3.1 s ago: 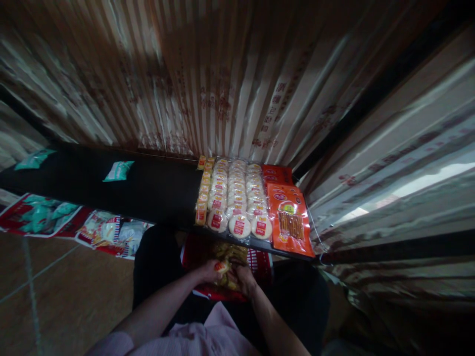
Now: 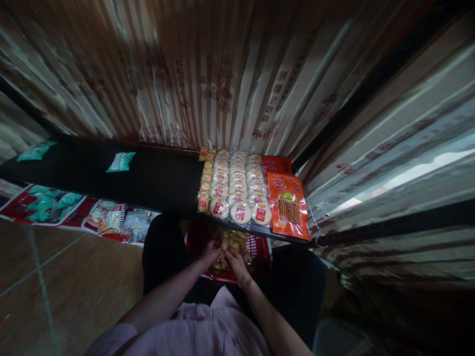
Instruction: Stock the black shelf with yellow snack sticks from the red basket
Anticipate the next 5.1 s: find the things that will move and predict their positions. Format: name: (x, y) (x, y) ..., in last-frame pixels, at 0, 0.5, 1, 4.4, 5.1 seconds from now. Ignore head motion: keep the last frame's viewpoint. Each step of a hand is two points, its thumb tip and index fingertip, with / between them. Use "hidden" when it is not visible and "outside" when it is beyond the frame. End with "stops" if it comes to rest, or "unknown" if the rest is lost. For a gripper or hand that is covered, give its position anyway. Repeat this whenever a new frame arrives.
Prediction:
bunch of yellow snack packets: (223, 249) (220, 245) (214, 246) (203, 154) (203, 159)
left hand: (223, 249)/(222, 246) (213, 251)/(217, 245) (207, 256)/(209, 249) (200, 163)/(199, 159) (198, 161)/(198, 158)
right hand: (222, 249)/(220, 248) (218, 248)/(220, 249) (213, 253)/(213, 248) (203, 155)/(200, 153) (211, 158)/(209, 158)

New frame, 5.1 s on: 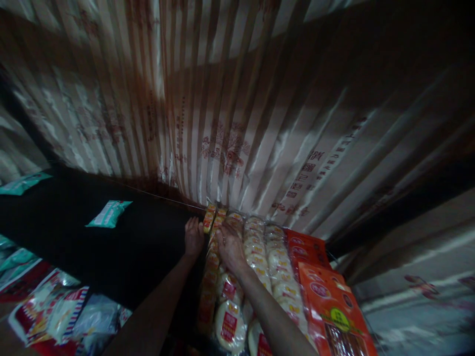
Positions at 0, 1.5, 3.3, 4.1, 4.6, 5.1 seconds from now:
left hand: (201, 224)/(201, 218) (199, 220)/(203, 218) outside outside outside outside
right hand: (220, 230)/(216, 225) (233, 230)/(225, 230) outside outside outside outside

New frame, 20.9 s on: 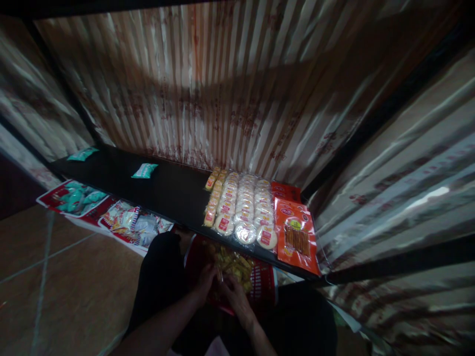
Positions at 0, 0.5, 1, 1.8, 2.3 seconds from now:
bunch of yellow snack packets: (220, 274) (215, 276) (220, 268) (226, 267) (208, 245)
left hand: (219, 267)/(218, 267) (214, 270)/(209, 266) (218, 268)/(218, 267) (220, 274)/(223, 266) (201, 254)/(203, 248)

